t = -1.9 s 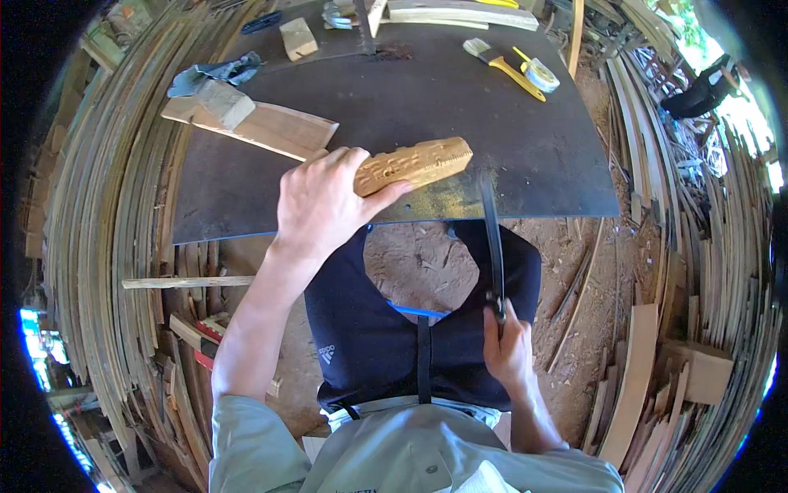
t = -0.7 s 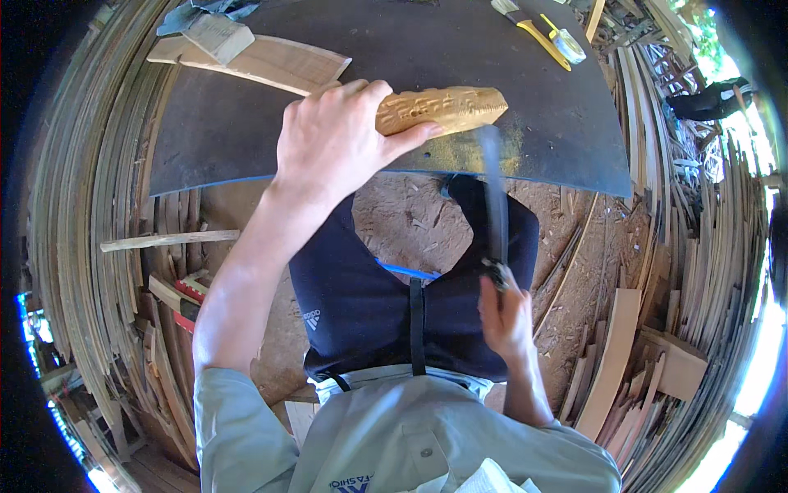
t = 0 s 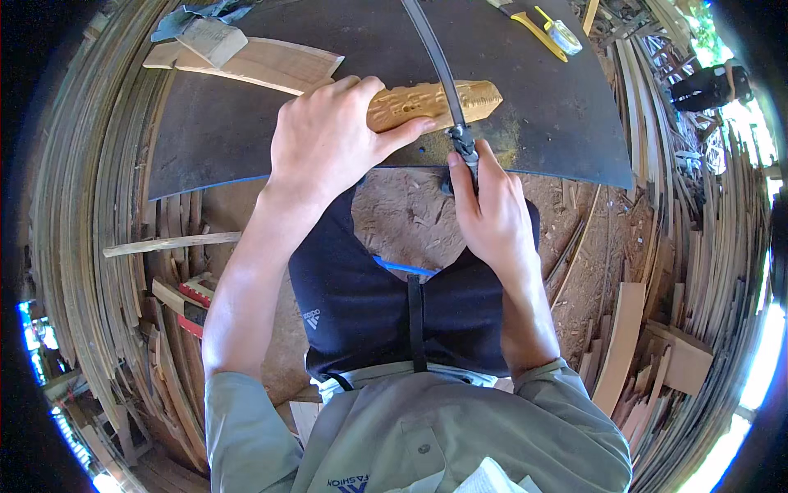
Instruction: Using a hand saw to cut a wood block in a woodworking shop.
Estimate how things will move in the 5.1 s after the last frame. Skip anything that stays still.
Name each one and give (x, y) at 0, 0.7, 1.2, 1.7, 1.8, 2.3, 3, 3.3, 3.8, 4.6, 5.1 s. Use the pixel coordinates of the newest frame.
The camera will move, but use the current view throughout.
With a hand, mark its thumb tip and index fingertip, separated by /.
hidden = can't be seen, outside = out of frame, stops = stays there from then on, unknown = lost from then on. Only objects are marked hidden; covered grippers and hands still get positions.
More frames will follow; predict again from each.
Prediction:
hand saw with narrow blade: (453, 105) (438, 116) (479, 246) (469, 106) (471, 98) (458, 104) (439, 110) (437, 109) (434, 109) (455, 165) (519, 200)
left hand: (420, 127)/(366, 105) (412, 126)/(372, 102) (412, 121)/(358, 96) (430, 127)/(373, 101) (431, 126)/(373, 100) (423, 128)/(372, 98) (416, 128)/(371, 98) (414, 126)/(372, 97) (407, 124)/(370, 101) (424, 137)/(368, 109) (436, 132)/(374, 107)
right hand: (453, 157)/(467, 160) (441, 166)/(457, 167) (474, 287)/(481, 278) (460, 167)/(465, 168) (460, 159)/(466, 160) (448, 154)/(463, 160) (438, 159)/(457, 166) (438, 159)/(456, 166) (436, 162)/(456, 167) (451, 217)/(458, 213) (495, 254)/(495, 256)

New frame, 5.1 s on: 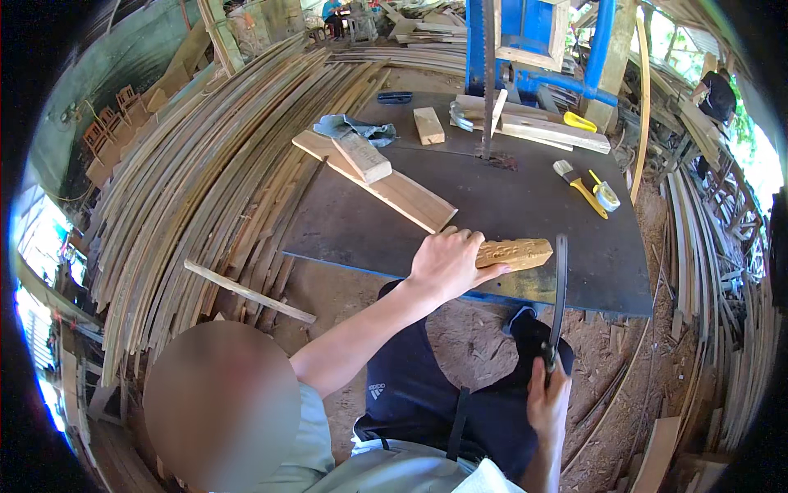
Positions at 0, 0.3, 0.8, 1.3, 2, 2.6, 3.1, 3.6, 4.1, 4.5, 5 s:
hand saw with narrow blade: (557, 323) (534, 274) (519, 263) (517, 260) (521, 265) (519, 277) (543, 366) (527, 255) (524, 256) (527, 268) (551, 308)
right hand: (534, 362)/(534, 365) (525, 317)/(532, 317) (515, 300)/(525, 305) (513, 297)/(524, 301) (514, 301)/(524, 303) (508, 315)/(518, 315) (522, 395)/(528, 395) (519, 292)/(530, 299) (516, 289)/(527, 296) (512, 308)/(523, 312) (531, 344)/(540, 343)

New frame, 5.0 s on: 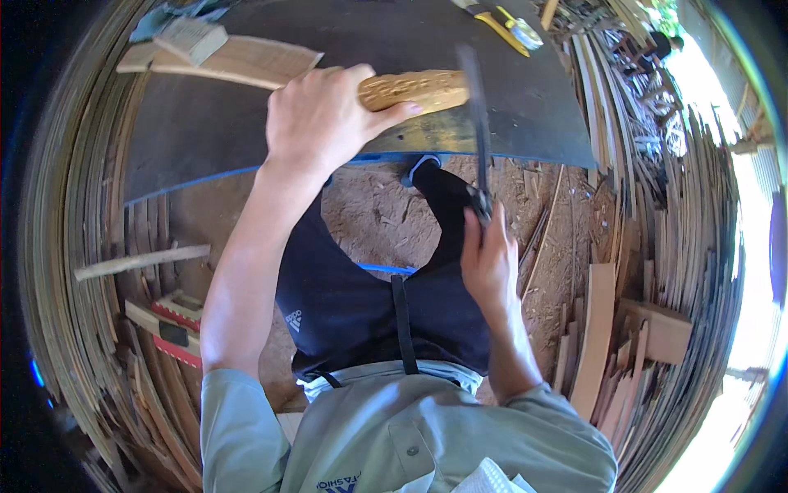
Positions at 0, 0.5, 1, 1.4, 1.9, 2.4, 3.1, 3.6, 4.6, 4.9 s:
hand saw with narrow blade: (483, 166) (426, 103) (413, 102) (414, 99) (459, 243) (427, 102) (421, 135) (463, 150) (411, 105) (405, 99)
left hand: (419, 113)/(362, 95) (407, 113)/(357, 97) (405, 115)/(351, 99) (403, 111)/(351, 94) (402, 114)/(357, 93) (404, 112)/(359, 95) (404, 115)/(352, 90) (404, 112)/(352, 88) (400, 114)/(351, 98) (398, 114)/(347, 99)
right hand: (466, 215)/(477, 212) (429, 149)/(446, 153) (420, 157)/(440, 158) (421, 156)/(439, 158) (456, 279)/(467, 276) (427, 149)/(445, 157) (430, 194)/(444, 194) (465, 208)/(476, 205) (420, 155)/(438, 160) (417, 156)/(433, 159)

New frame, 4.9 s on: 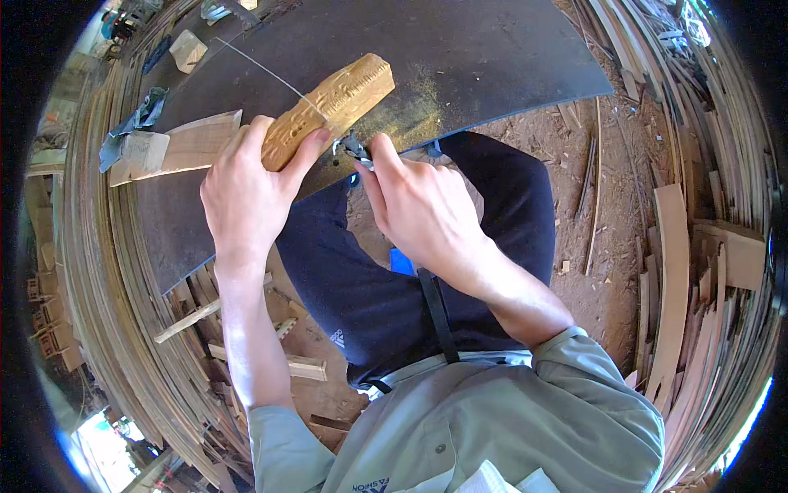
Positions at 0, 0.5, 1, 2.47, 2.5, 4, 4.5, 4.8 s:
yellow-brown wood block: (316, 117) (316, 113) (316, 117) (323, 122) (326, 118) (334, 112) (306, 122) (319, 121)
hand saw with narrow blade: (323, 118) (347, 151) (431, 157) (499, 163) (487, 157) (458, 90) (380, 93) (353, 141)
left hand: (325, 136)/(275, 145) (319, 136)/(268, 129) (323, 138)/(265, 120) (345, 128)/(288, 129) (346, 126)/(288, 128) (358, 125)/(300, 128) (311, 136)/(272, 140) (333, 139)/(282, 144)
right hand: (363, 170)/(385, 164) (385, 195)/(402, 188) (444, 215)/(453, 207) (496, 227)/(493, 227) (483, 223)/(481, 220) (451, 158)/(451, 149) (411, 161)/(419, 146) (393, 192)/(410, 178)

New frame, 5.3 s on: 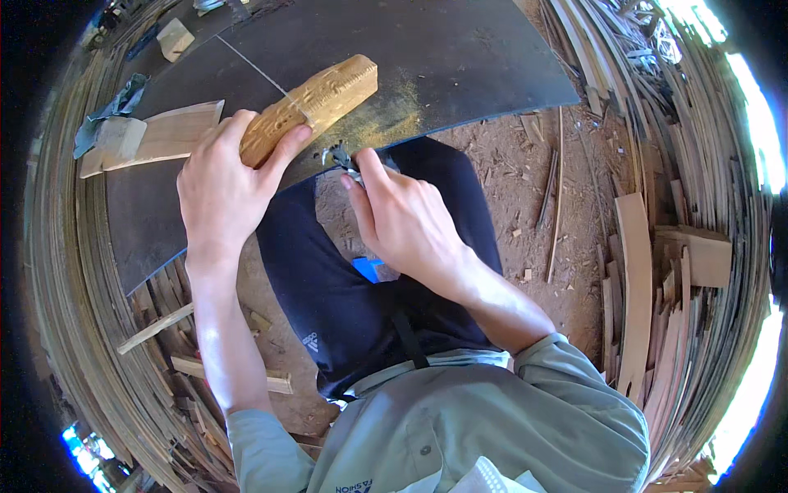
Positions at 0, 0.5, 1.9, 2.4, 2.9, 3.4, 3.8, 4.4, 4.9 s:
yellow-brown wood block: (299, 112) (300, 111) (305, 113) (310, 111) (304, 113) (286, 127) (284, 127) (300, 113) (300, 114)
hand saw with narrow blade: (310, 128) (311, 116) (336, 113) (342, 111) (464, 195) (438, 120) (482, 122) (332, 113) (340, 118)
left hand: (305, 130)/(257, 137) (304, 134)/(257, 135) (304, 123)/(260, 115) (310, 132)/(262, 118) (310, 129)/(259, 117) (365, 163)/(346, 105) (351, 156)/(324, 92) (311, 133)/(272, 106) (307, 128)/(270, 109)
right hand: (347, 183)/(367, 176) (340, 172)/(363, 166) (352, 168)/(367, 155) (351, 163)/(368, 158) (461, 250)/(468, 245) (422, 194)/(420, 199) (472, 187)/(466, 203) (360, 162)/(383, 159) (361, 165)/(382, 162)

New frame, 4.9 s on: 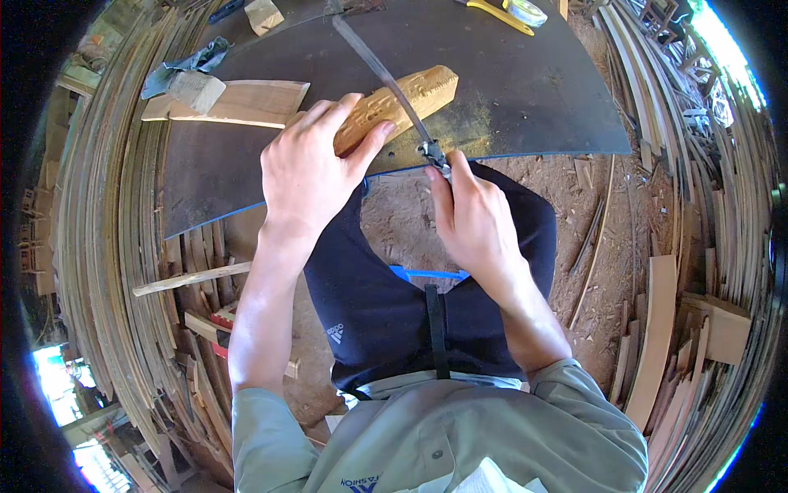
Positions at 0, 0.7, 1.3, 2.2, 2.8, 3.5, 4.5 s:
hand saw with narrow blade: (417, 126) (406, 129) (400, 138) (398, 140) (486, 219) (416, 129) (469, 154)
right hand: (429, 173)/(448, 174) (426, 178)/(445, 183) (425, 185)/(442, 184) (421, 186)/(438, 184) (482, 256)/(488, 251) (431, 174)/(448, 174) (467, 214)/(468, 214)

